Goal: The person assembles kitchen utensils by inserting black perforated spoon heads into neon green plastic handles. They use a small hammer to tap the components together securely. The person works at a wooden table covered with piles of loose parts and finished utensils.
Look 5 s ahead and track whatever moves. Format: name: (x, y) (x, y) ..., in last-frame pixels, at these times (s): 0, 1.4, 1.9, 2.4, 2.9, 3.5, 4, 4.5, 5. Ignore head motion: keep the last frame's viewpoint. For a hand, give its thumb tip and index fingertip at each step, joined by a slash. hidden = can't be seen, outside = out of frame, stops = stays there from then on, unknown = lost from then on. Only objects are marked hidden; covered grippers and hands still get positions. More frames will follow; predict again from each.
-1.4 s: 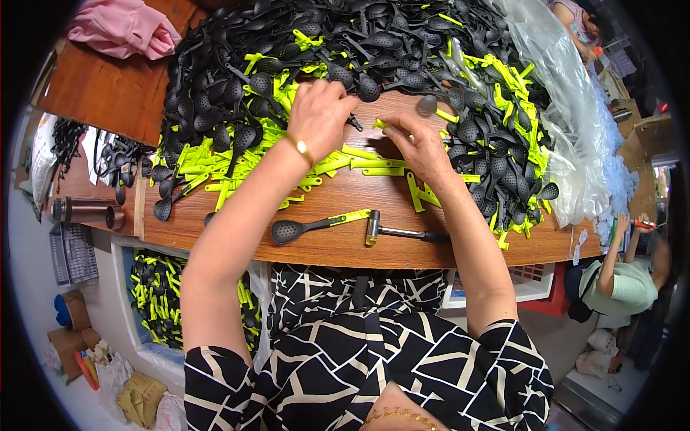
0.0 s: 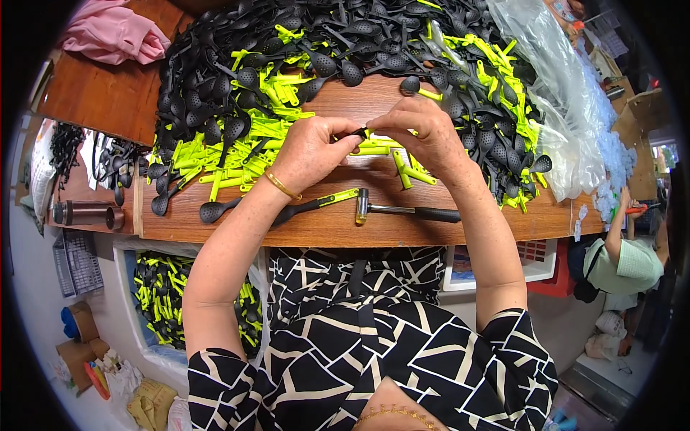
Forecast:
black perforated spoon head: (343, 137) (308, 195) stops
black perforated spoon head: (322, 65) (322, 54) (352, 99) (343, 119) (335, 172) (335, 183) (312, 181) stops
black perforated spoon head: hidden hidden hidden hidden hidden hidden (330, 143) (335, 163) (333, 161)
neon green handle piece: (377, 131) (361, 182) stops
neon green handle piece: hidden (371, 129) (396, 103) (391, 108) (360, 168) (362, 175) stops
neon green handle piece: hidden hidden (389, 138) (389, 138) (389, 138) (389, 138) (389, 138) (390, 120) (385, 128)
left hand: (357, 140)/(359, 135) (330, 80)/(328, 70) (350, 105)/(353, 94) (352, 123)/(360, 113) (349, 178)/(343, 170) (345, 178)/(344, 158) (341, 118)/(355, 117) (350, 138)/(356, 139) (345, 144)/(351, 141)
right hand: (382, 133)/(374, 125) (369, 133)/(369, 125) (390, 105)/(386, 97) (386, 115)/(383, 103) (362, 170)/(364, 163) (419, 88)/(413, 79) (395, 132)/(388, 121) (397, 126)/(389, 117) (391, 135)/(382, 118)

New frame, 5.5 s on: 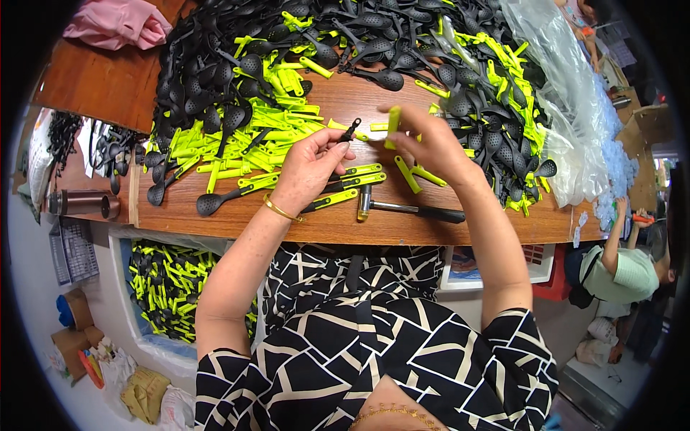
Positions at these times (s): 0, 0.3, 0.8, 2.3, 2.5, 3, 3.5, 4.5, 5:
small hammer with black grip: (408, 210) (408, 210) (408, 210) (408, 210) (408, 210) (408, 210) (408, 210) (371, 231) (368, 225)
black perforated spoon head: (337, 151) (346, 155) (343, 162) (316, 254) (317, 253) (315, 259) (313, 262) (318, 275) (316, 275)
neon green handle piece: (392, 126) (381, 122) (377, 130) (322, 238) (319, 235) (319, 232) (320, 233) (323, 221) (324, 222)
left hand: (347, 146)/(352, 138) (354, 150)/(359, 138) (352, 159)/(361, 147) (324, 248)/(326, 243) (323, 248)/(325, 243) (320, 243)/(327, 246) (322, 243)/(327, 248) (326, 248)/(335, 248) (323, 249)/(329, 244)
right hand: (390, 138)/(385, 118) (372, 132)/(373, 118) (366, 143)/(371, 127) (328, 235)/(326, 227) (326, 231)/(324, 224) (326, 232)/(324, 225) (327, 228)/(324, 223) (391, 232)/(378, 222) (383, 226)/(362, 217)

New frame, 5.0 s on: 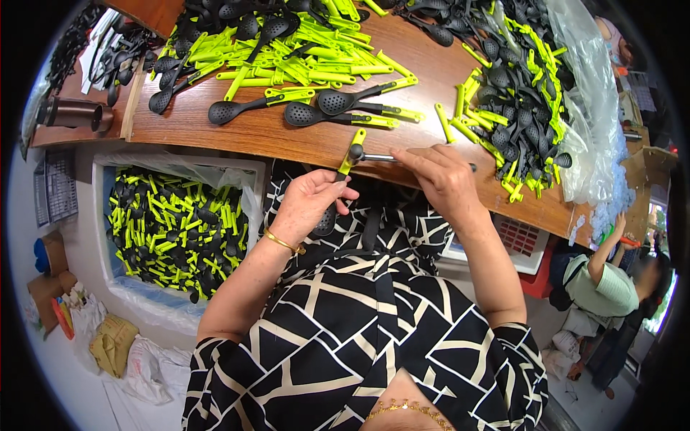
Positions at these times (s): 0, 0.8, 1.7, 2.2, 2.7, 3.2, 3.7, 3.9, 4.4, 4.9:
small hammer with black grip: (405, 161) (480, 161) stops
black perforated spoon with green handle: (339, 119) (339, 119) (349, 122) (348, 128) (350, 133) (352, 135) (359, 130) (365, 128) (368, 141) (363, 148)
neon green handle piece: hidden hidden hidden hidden hidden hidden (403, 85) (385, 122) (390, 119) (373, 138)
neon green handle piece: hidden (393, 65) (393, 65) (393, 65) (383, 55) (380, 38) (392, 54) stops
neon green handle piece: hidden hidden hidden hidden hidden (406, 47) (420, 50) stops
left hand: (344, 182)/(348, 179) (214, 203)/(208, 189) (351, 128)/(356, 118) (352, 135)/(349, 119) (358, 138)/(355, 125) (355, 141)/(353, 131) (365, 129)/(365, 123) (372, 128)/(377, 118) (371, 146)/(372, 135) (368, 152)/(367, 143)
right hand: (415, 169)/(398, 152) (460, 136)/(464, 130) (497, 100)/(496, 90) (434, 65)/(430, 53) (393, 54)/(387, 45) (416, 57)/(418, 51) (417, 92)/(411, 81) (391, 125)/(389, 111) (402, 130)/(385, 109) (385, 136)/(383, 126)

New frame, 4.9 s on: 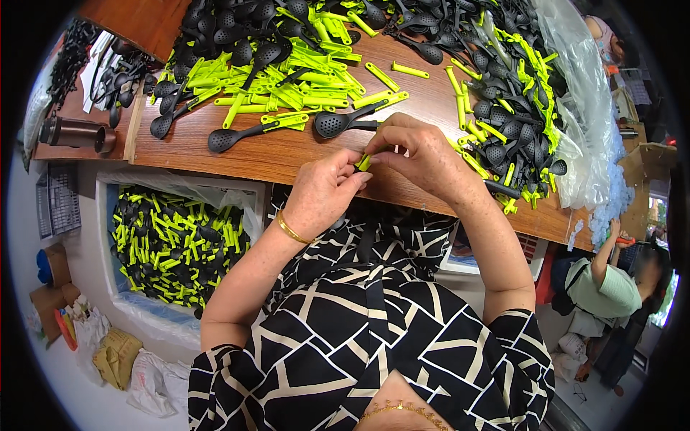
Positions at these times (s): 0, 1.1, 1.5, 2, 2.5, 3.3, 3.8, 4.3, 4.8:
small hammer with black grip: (487, 184) (383, 172) (352, 170) (336, 177) (367, 170) (455, 166) stops
black perforated spoon with green handle: (357, 170) (316, 195) (306, 202) (308, 195) (301, 192) hidden hidden hidden hidden
black perforated spoon head: (356, 125) (356, 125) (356, 125) (356, 125) (356, 125) (357, 128) (347, 158) (360, 162) (343, 200)
neon green handle piece: (397, 126) (397, 126) (397, 126) (397, 126) (397, 126) (391, 129) (381, 144) (383, 147) (375, 140)
neon green handle piece: (365, 162) (319, 167) (313, 177) (312, 162) (307, 165) hidden hidden hidden hidden
neon green handle piece: (382, 78) (382, 78) (382, 78) (382, 78) (382, 78) (382, 78) (380, 74) (405, 99) (377, 135)
left hand: (362, 175)/(361, 166) (318, 191)/(326, 198) (309, 207)/(318, 210) (311, 193)/(318, 197) (303, 196)/(304, 188) (325, 189)/(329, 174) (351, 164)/(356, 142) (361, 169)/(363, 153) (366, 158)/(367, 156)
right hand: (377, 159)/(375, 149) (392, 181)/(377, 160) (378, 174)/(349, 158) (367, 177)/(340, 164) (381, 174)/(359, 161) (381, 136)/(379, 123) (388, 80)/(386, 69) (405, 99)/(410, 71) (379, 139)/(389, 116)

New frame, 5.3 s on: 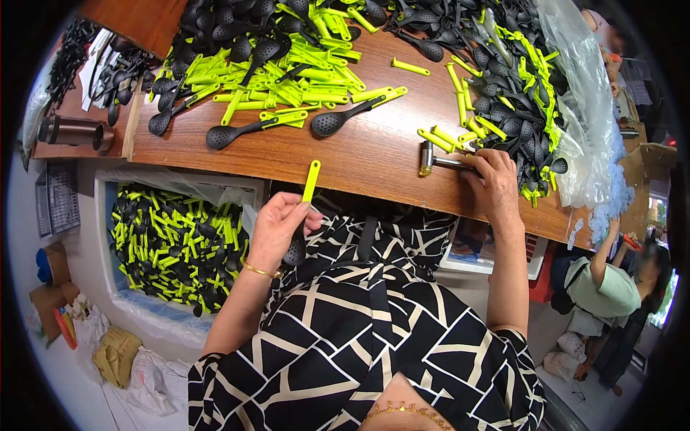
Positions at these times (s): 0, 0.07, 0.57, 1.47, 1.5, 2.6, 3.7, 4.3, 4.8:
small hammer with black grip: (461, 166) (457, 166) (359, 171) (463, 169) (463, 169) (463, 169) (463, 169) (463, 169) (450, 164)
black perforated spoon head: (295, 239) (299, 236) (311, 225) hidden hidden hidden hidden hidden hidden
black perforated spoon head: (335, 121) (335, 121) (335, 121) (335, 121) (336, 120) (339, 168) (319, 174) (313, 204) (302, 229)
neon green handle piece: (312, 182) (312, 178) (315, 165) hidden hidden hidden hidden hidden hidden
neon green handle piece: (390, 95) (390, 95) (390, 95) (390, 95) (387, 96) (361, 159) (330, 157) (326, 163) (304, 169)
neon green handle piece: (312, 181) (312, 176) (317, 163) hidden hidden hidden hidden hidden hidden
left hand: (306, 202)/(309, 203) (307, 197)/(311, 199) (319, 191)/(329, 198) (224, 216)/(215, 204) (233, 202)/(227, 190) (350, 173)/(350, 154) (331, 176)/(332, 164) (331, 174)/(332, 171) (303, 190)/(310, 191)
right hand: (468, 176)/(470, 159) (462, 173)/(465, 160) (382, 175)/(355, 162) (400, 115)/(393, 105) (390, 108)/(382, 99) (366, 164)/(363, 155) (340, 156)/(336, 148) (335, 161)/(331, 150) (431, 165)/(438, 148)

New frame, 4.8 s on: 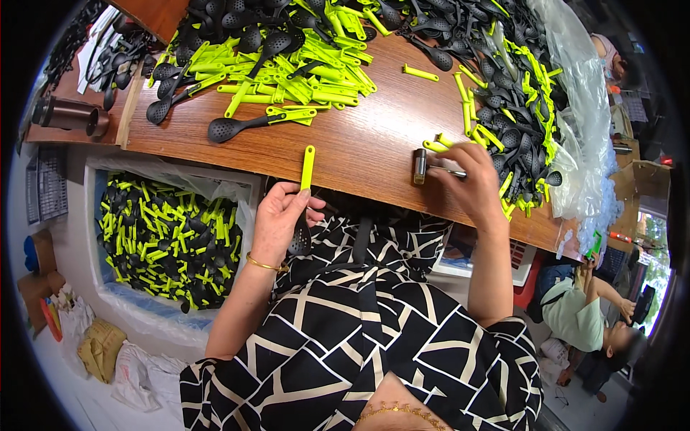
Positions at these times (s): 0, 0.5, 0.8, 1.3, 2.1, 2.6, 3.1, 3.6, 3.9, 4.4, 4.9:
small hammer with black grip: (455, 172) (374, 171) (366, 169) (452, 155) (467, 148) stops
black perforated spoon head: (301, 228) (311, 224) (311, 224) (257, 232) hidden hidden hidden hidden hidden hidden hidden
black perforated spoon with green handle: (260, 121) (260, 121) (260, 121) (260, 121) (271, 124) (264, 134) (300, 146) (314, 147) (323, 150) (324, 152) (293, 182)
neon green handle piece: (308, 168) (318, 160) (318, 162) (261, 193) hidden hidden hidden hidden hidden hidden hidden
neon green handle piece: hidden hidden hidden hidden hidden (360, 101) (369, 96) (387, 112) (342, 132) (338, 141) (306, 154)
left hand: (305, 189)/(311, 190) (318, 191)/(328, 196) (318, 190)/(327, 195) (259, 215)/(260, 204) (272, 132)/(273, 113) (272, 136)/(266, 124) (307, 148)/(310, 141) (319, 148)/(321, 138) (326, 153)/(328, 145) (331, 153)/(332, 147) (299, 176)/(301, 175)
right hand: (435, 172)/(443, 156) (392, 180)/(379, 169) (392, 167)/(378, 158) (458, 160)/(455, 146) (315, 132)/(302, 118) (382, 117)/(378, 108) (383, 99)/(382, 89) (393, 111)/(391, 104) (355, 134)/(346, 125) (347, 133)/(346, 122) (419, 148)/(428, 131)

